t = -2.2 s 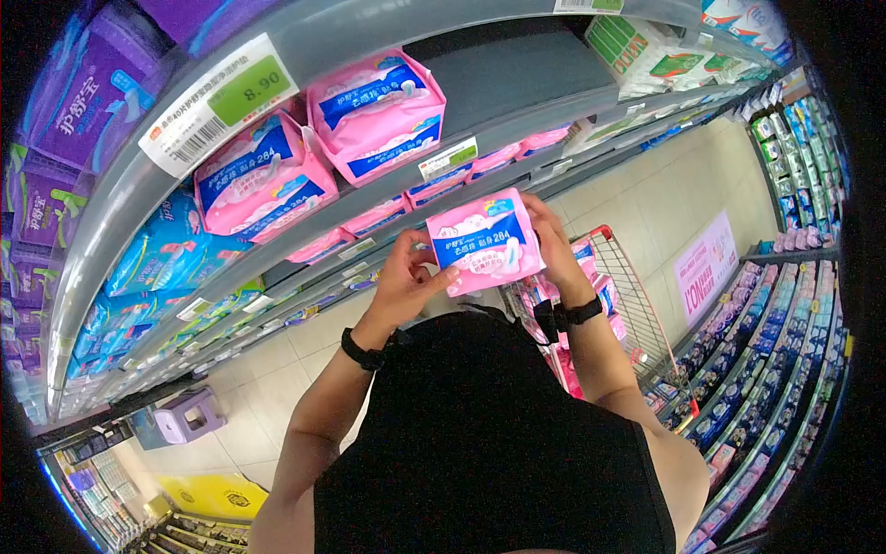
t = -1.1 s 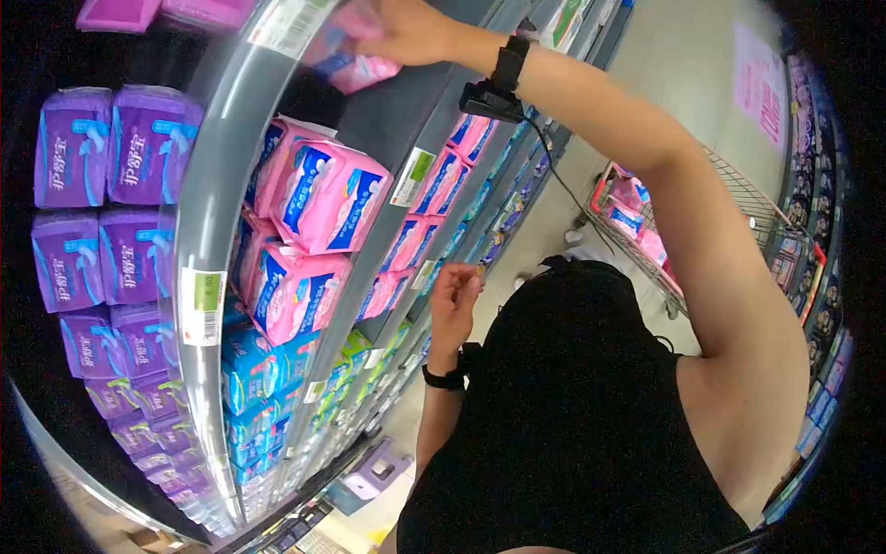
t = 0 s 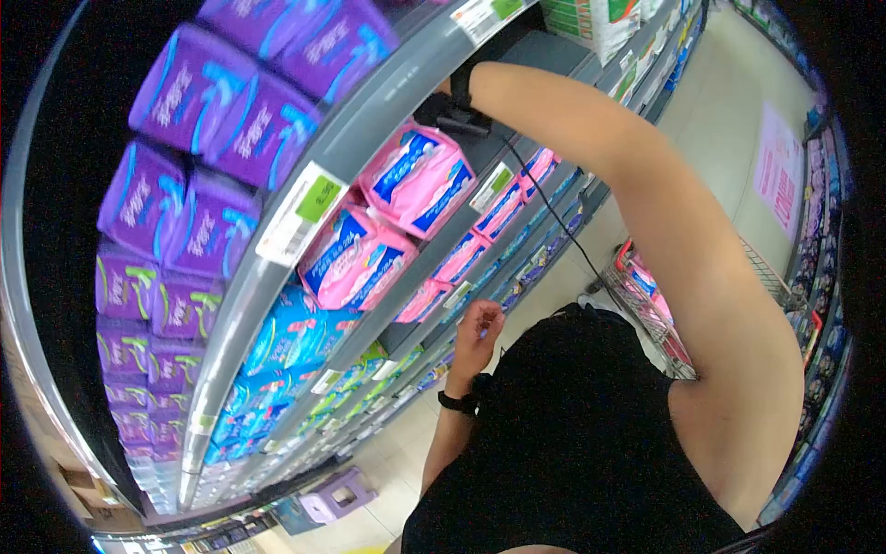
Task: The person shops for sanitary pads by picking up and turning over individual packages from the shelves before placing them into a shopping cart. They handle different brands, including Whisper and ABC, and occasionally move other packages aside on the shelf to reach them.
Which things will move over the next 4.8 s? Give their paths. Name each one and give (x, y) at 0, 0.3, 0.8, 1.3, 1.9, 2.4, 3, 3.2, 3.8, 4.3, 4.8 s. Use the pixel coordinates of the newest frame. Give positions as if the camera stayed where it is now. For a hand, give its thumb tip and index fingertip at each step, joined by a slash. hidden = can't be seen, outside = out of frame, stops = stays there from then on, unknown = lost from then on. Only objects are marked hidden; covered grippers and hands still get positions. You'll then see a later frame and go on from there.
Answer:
pink and blue sanitary pad pack: hidden hidden hidden (666, 253) (666, 253) (666, 253) (667, 250) (663, 253) (645, 227) (630, 238) (556, 81)
left hand: (502, 317)/(498, 310) (486, 329)/(483, 322) (475, 347)/(475, 339) (509, 338)/(509, 330) (600, 306)/(597, 297) (634, 286)/(629, 280) (656, 271)/(651, 264) (657, 268)/(652, 260) (634, 241)/(634, 218) (634, 265)/(606, 208) (572, 277)/(569, 267)
right hand: (378, 92)/(365, 90) (378, 107)/(366, 106) (453, 95)/(437, 80) (672, 306)/(684, 308) (657, 294)/(658, 296) (636, 265)/(643, 255) (648, 257)/(653, 262) (662, 251)/(665, 257) (684, 227)/(669, 219) (655, 259)/(635, 201) (584, 85)/(570, 36)

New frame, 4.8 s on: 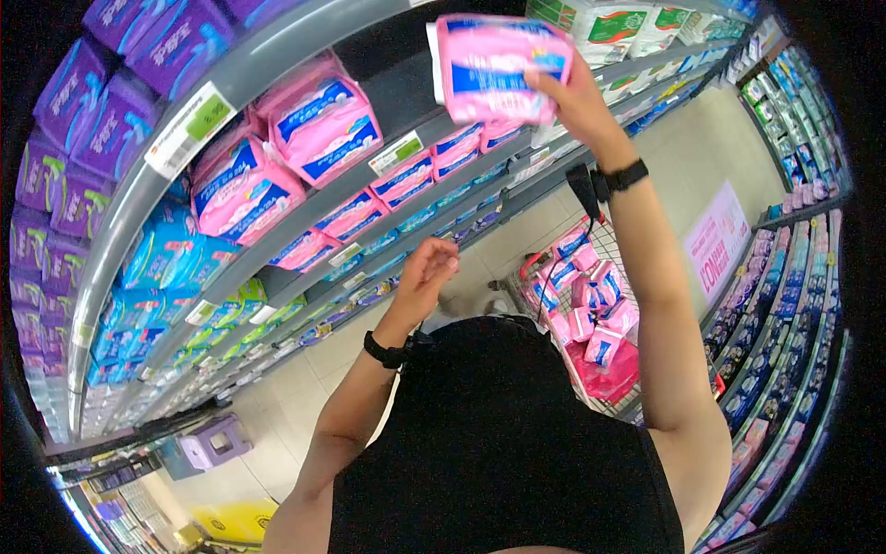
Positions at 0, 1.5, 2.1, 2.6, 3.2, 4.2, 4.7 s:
pink and blue sanitary pad pack: (501, 69) (411, 78) stops
pink and blue sanitary pad pack: (569, 244) (569, 244) (569, 244) (572, 249) (570, 250) (600, 245) (555, 205)
left hand: (455, 264)/(455, 253) (473, 280)/(470, 274) (504, 275)/(503, 270) (530, 269)/(529, 263) (531, 266)/(527, 262) (550, 259)/(546, 251) (548, 231)/(532, 179)
right hand: (523, 78)/(533, 32) (468, 86)/(465, 24) (612, 175)/(607, 174) (587, 249)/(595, 243) (572, 250)/(586, 241) (614, 247)/(613, 247) (616, 198)/(582, 177)

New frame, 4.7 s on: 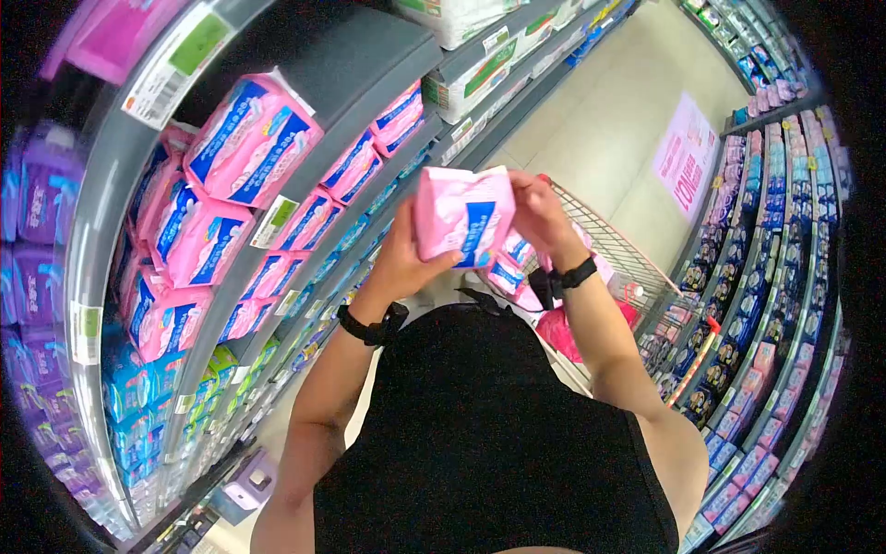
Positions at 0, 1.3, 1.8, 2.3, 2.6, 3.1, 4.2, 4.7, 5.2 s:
pink and blue sanitary pad pack: (464, 216) (426, 248) (404, 266) (418, 176) (379, 47) (304, 43) (227, 84) hidden hidden
left hand: (459, 254)/(429, 195) (428, 276)/(393, 221) (394, 266)/(365, 227) (384, 290)/(354, 237) (386, 289)/(365, 248) (371, 298)/(353, 267) (363, 310)/(356, 291) (383, 310)/(377, 294) (443, 298)/(444, 283)
right hand: (533, 197)/(490, 173) (445, 231)/(441, 181) (417, 262)/(410, 195) (458, 154)/(454, 92) (423, 23)/outside (343, 19)/outside (221, 58)/(236, 52) (368, 30)/(339, 26) (554, 211)/(545, 215)

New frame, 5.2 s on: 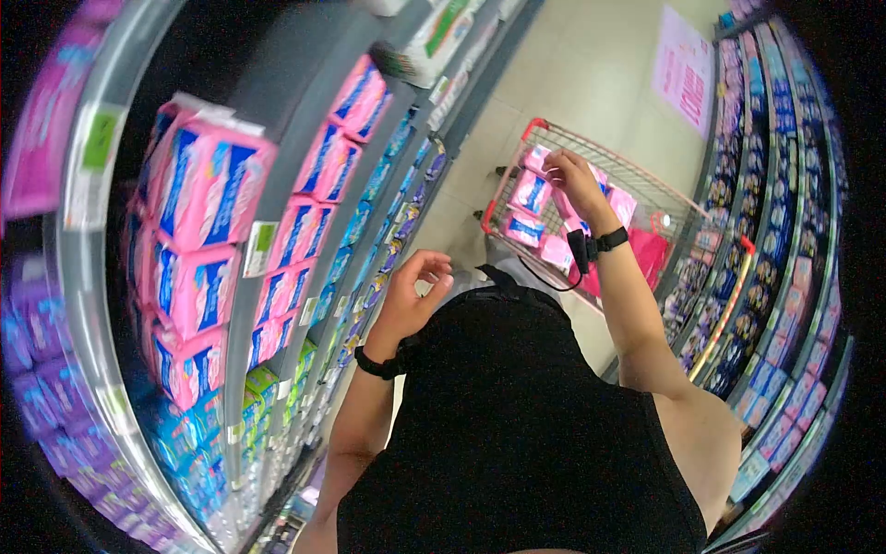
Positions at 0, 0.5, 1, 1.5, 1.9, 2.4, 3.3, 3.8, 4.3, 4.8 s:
pink and blue sanitary pad pack: (523, 230) (523, 230) (522, 223) (513, 224) (521, 211) (534, 190) (427, 210) (371, 240) (407, 237) (415, 242)
left hand: (450, 279)/(447, 262) (507, 265)/(507, 251) (489, 262)/(483, 249) (493, 271)/(483, 258) (509, 248)/(500, 232) (503, 237)/(496, 218) (368, 250)/(385, 214) (364, 272)/(336, 243) (440, 314)/(385, 263) (356, 290)/(358, 241)
right hand: (553, 155)/(545, 161) (521, 215)/(520, 219) (505, 245)/(499, 239) (500, 221)/(501, 224) (534, 208)/(528, 212) (552, 187)/(544, 188) (490, 224)/(490, 221) (422, 233)/(429, 231) (444, 226)/(413, 201) (454, 228)/(418, 194)

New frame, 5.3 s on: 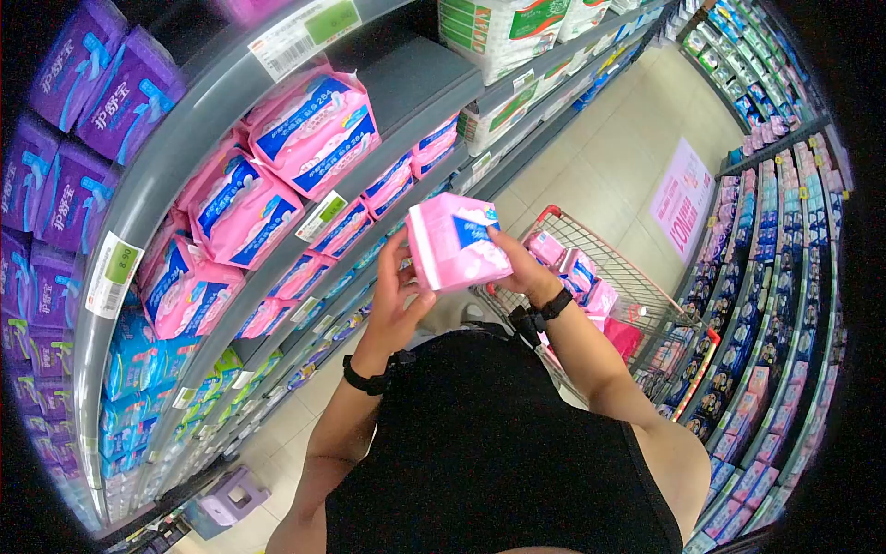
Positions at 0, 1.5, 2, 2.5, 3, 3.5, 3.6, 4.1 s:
pink and blue sanitary pad pack: (458, 242) (428, 67) hidden hidden hidden hidden hidden hidden
left hand: (436, 293)/(406, 232) (433, 311)/(424, 282) unknown
right hand: (487, 227)/(458, 227) (440, 48)/(464, 7) unknown

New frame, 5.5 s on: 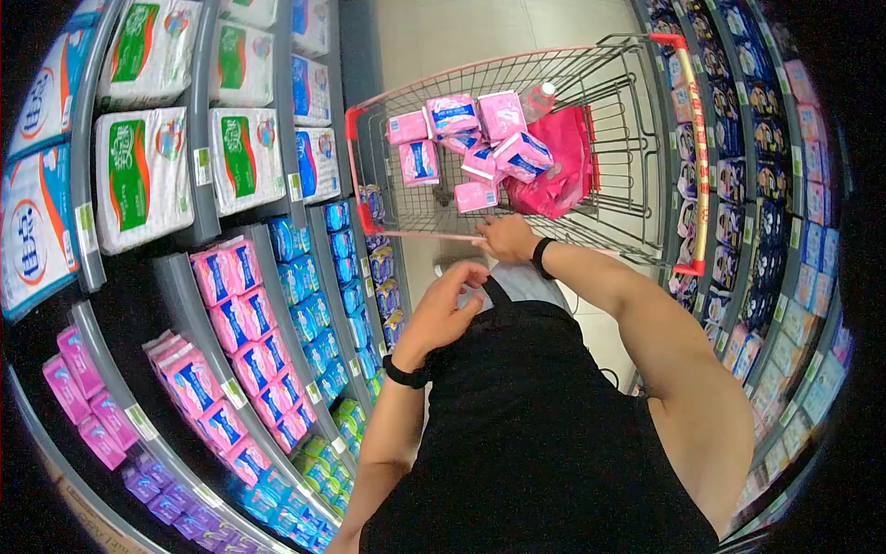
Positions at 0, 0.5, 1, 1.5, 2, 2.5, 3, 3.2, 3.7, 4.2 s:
pink and blue sanitary pad pack: (523, 157) (523, 157) (523, 157) (488, 111) (482, 117) (488, 122) (353, 202) (327, 243) (258, 272) (246, 309)
wire shopping cart with red trim: (519, 152) (493, 110) (481, 97) stops
left hand: (480, 297)/(485, 274) (461, 297)/(461, 276) (440, 293)/(437, 275) (446, 304)/(440, 288) (449, 297)/(441, 282) (439, 298)/(434, 283) (327, 287)/(337, 255) (288, 275)/(292, 239) (256, 316)/(225, 286) (242, 326)/(233, 315)
right hand: (476, 243)/(486, 231) (445, 186)/(460, 178) (456, 137)/(465, 135) (496, 124)/(496, 92) (496, 130)/(496, 113) (486, 121)/(493, 120) (365, 172)/(350, 157) (322, 210)/(321, 207) (244, 298)/(250, 254) (212, 300)/(217, 283)

